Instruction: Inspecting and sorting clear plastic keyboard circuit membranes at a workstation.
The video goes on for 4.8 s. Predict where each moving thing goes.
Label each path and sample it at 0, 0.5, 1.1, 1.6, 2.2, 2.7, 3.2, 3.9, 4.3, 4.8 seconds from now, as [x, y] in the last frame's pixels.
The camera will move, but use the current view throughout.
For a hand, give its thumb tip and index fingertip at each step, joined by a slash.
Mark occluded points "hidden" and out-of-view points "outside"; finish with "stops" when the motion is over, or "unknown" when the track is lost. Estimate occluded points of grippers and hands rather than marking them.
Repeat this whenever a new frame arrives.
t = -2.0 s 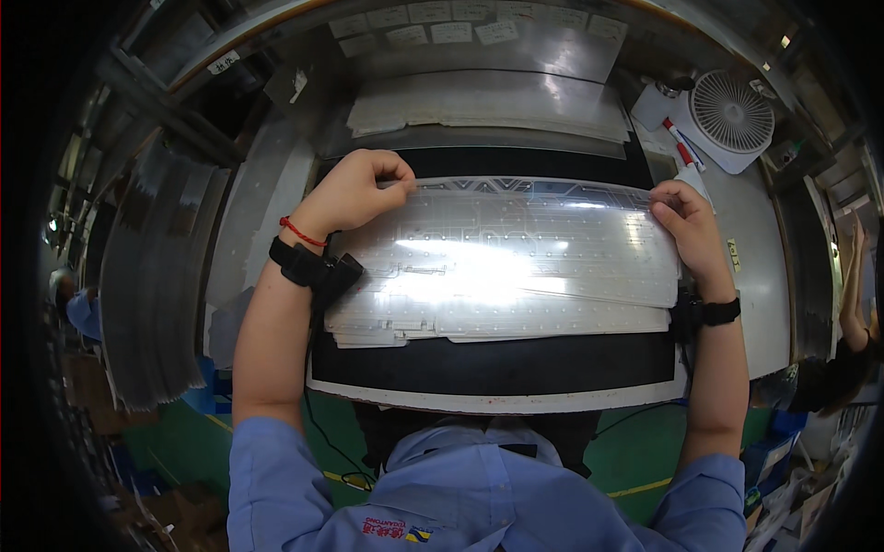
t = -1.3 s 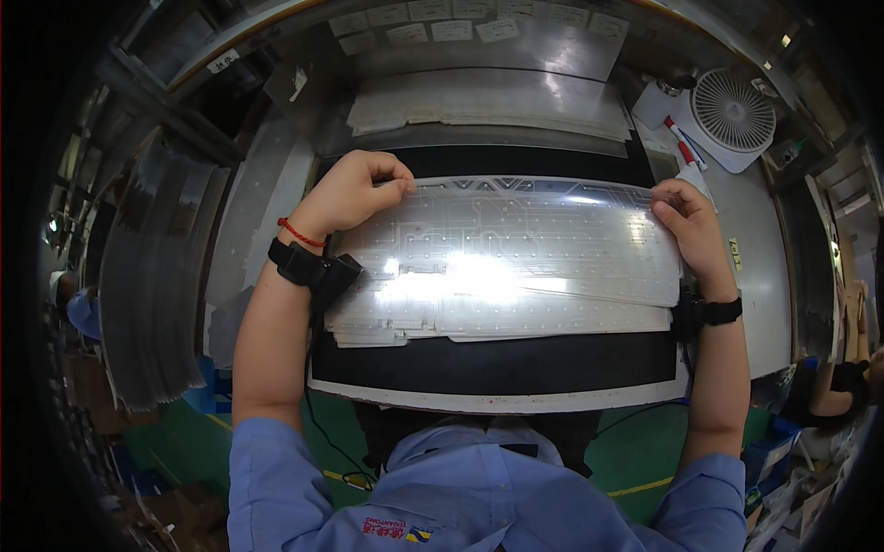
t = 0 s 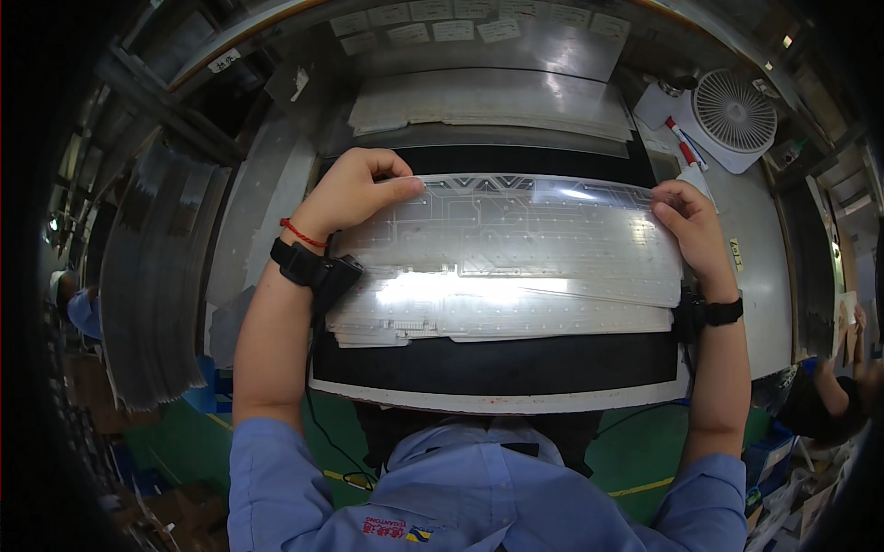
clear keyboard circuit membrane: [514, 224] [513, 214] [518, 182] [517, 177] [494, 106] stops
clear keyboard circuit membrane: hidden hidden [512, 244] [512, 244] [512, 244] [513, 204] [517, 187] [506, 145] [510, 166] [514, 172]
left hand: [413, 176]/[407, 186] [365, 142]/[372, 158] [347, 141]/[360, 147] [361, 149]/[376, 155] [333, 134]/[349, 131] [350, 140]/[372, 145] [364, 152]/[381, 154] [347, 143]/[360, 143] [348, 139]/[354, 135] [353, 149]/[363, 133]
right hand: [656, 208]/[652, 194] [658, 204]/[654, 191] [665, 194]/[661, 183] [665, 194]/[661, 180] [646, 220]/[640, 200] [667, 193]/[658, 187] [671, 190]/[662, 183] [671, 188]/[661, 188] [679, 189]/[675, 183] [684, 186]/[679, 176]

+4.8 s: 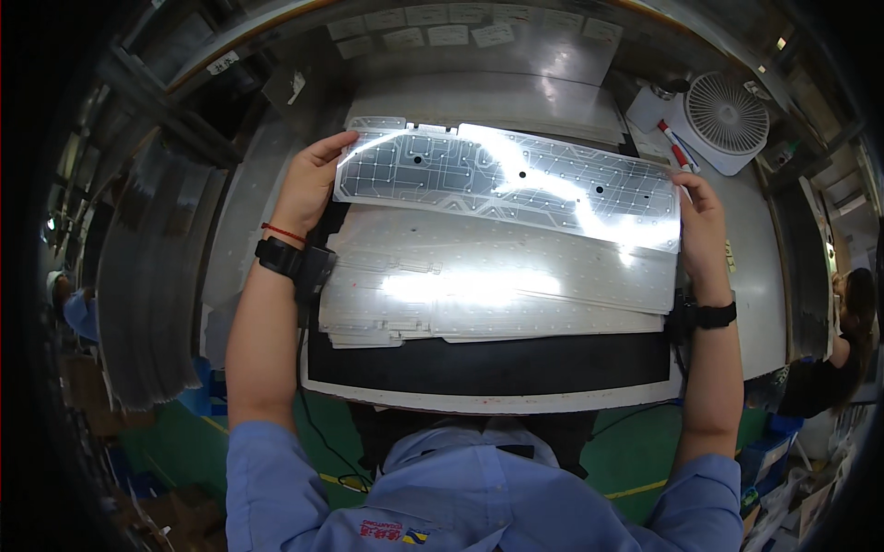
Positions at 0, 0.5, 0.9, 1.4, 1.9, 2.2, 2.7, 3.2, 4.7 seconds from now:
clear keyboard circuit membrane: [507, 175] [508, 151] [494, 150] [478, 129] [488, 109] [488, 109] [488, 109] hidden hidden
clear keyboard circuit membrane: [504, 246] [504, 246] [504, 246] [507, 235] [512, 225] [511, 217] [511, 197] [507, 153] [507, 142]
left hand: [349, 152]/[359, 136] [350, 143]/[360, 148] [345, 145]/[356, 149] [336, 142]/[346, 145] [337, 135]/[349, 131] [365, 158]/[374, 153] [359, 147]/[374, 149] [349, 146]/[362, 146] [347, 145]/[360, 140]
right hand: [676, 188]/[670, 179] [669, 187]/[661, 188] [637, 225]/[633, 207] [643, 216]/[638, 207] [653, 205]/[647, 197] [653, 203]/[647, 196] [658, 197]/[651, 191] [666, 187]/[655, 191] [670, 187]/[663, 189]

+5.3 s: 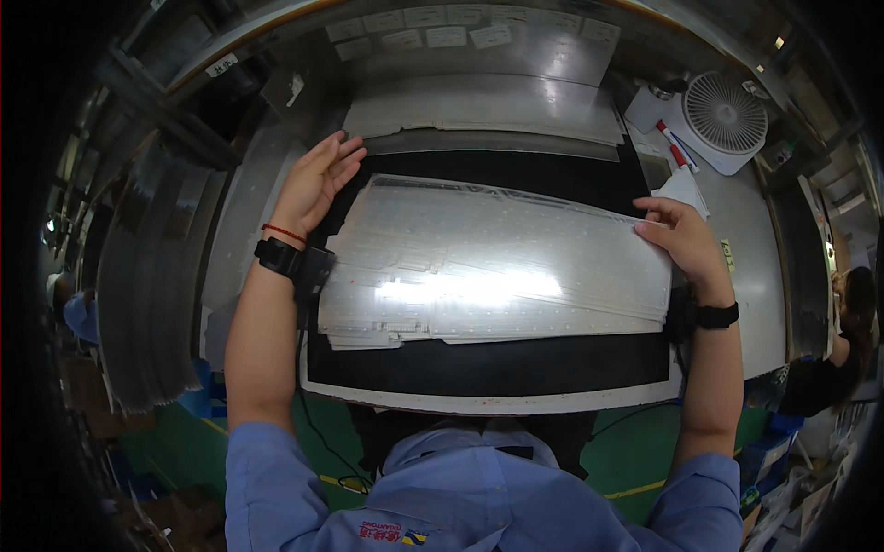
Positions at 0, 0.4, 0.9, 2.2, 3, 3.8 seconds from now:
clear keyboard circuit membrane: [506, 233] [509, 214] [507, 191] [503, 148] [502, 177] [503, 144]
left hand: [332, 140]/[346, 134] [343, 145]/[361, 141] [358, 155]/[374, 163] [340, 146]/[351, 143] [344, 152]/[352, 136] [346, 147]/[353, 149]
right hand: [641, 221]/[637, 208] [651, 205]/[645, 197] [654, 200]/[648, 192] [660, 191]/[651, 188] [668, 195]/[661, 183] [664, 188]/[657, 187]

